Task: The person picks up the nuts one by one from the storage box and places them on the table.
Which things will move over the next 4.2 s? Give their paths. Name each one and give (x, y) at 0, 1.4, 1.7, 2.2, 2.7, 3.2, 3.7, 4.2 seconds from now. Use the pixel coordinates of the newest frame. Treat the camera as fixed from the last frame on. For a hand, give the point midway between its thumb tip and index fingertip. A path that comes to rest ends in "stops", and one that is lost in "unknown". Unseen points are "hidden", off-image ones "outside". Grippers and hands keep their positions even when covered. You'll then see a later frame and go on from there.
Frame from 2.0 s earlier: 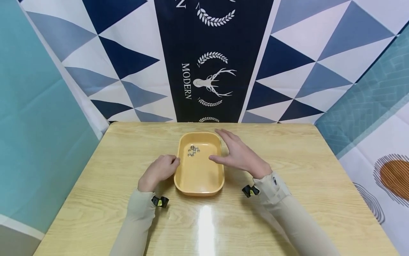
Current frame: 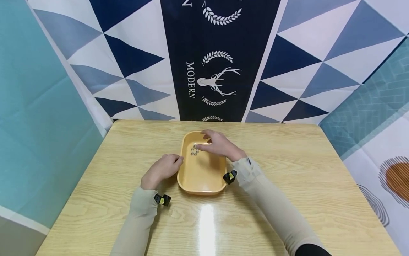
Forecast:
right hand: (205, 139) (204, 142) (205, 144) (207, 148) (205, 148) (206, 149) (210, 150) (210, 147)

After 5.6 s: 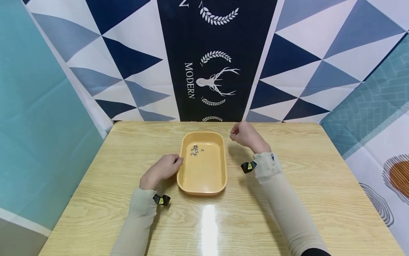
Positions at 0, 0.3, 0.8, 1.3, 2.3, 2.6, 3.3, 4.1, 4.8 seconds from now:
small metal nut: (231, 137) (239, 139) (245, 145) (247, 149) stops
right hand: (238, 136) (246, 139) (253, 144) (254, 149) (254, 151) (254, 150) (250, 137) (234, 127) (219, 133)

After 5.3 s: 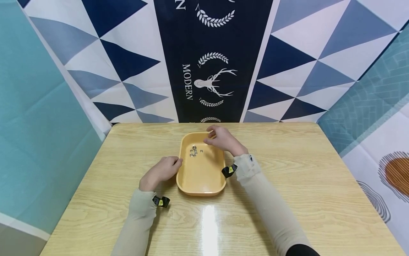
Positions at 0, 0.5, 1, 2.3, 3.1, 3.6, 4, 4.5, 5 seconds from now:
small metal nut: (201, 151) (201, 151) (201, 151) (201, 151) (201, 153) (204, 148) (208, 145) (221, 144) (235, 145)
right hand: (212, 136) (209, 140) (208, 144) (208, 151) (210, 153) (213, 147) (217, 144) (229, 144) (243, 145)

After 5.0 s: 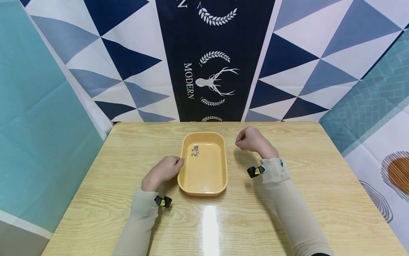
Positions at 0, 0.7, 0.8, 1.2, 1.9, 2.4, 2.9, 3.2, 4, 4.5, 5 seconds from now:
small metal nut: (236, 144) (248, 148) stops
right hand: (245, 144) (256, 149) (255, 150) (257, 151) (257, 151) (258, 151) (258, 148) (255, 141) (227, 124) (212, 125) (204, 138)

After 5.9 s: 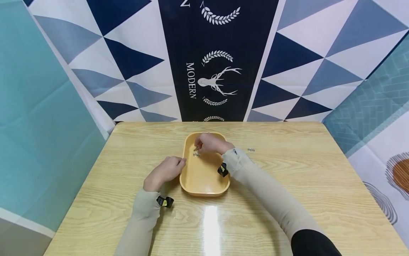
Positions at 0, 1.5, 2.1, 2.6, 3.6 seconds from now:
small metal nut: (194, 154) (193, 154) (196, 154) (198, 148) (224, 136)
right hand: (204, 150) (202, 155) (205, 155) (208, 150) (233, 137)

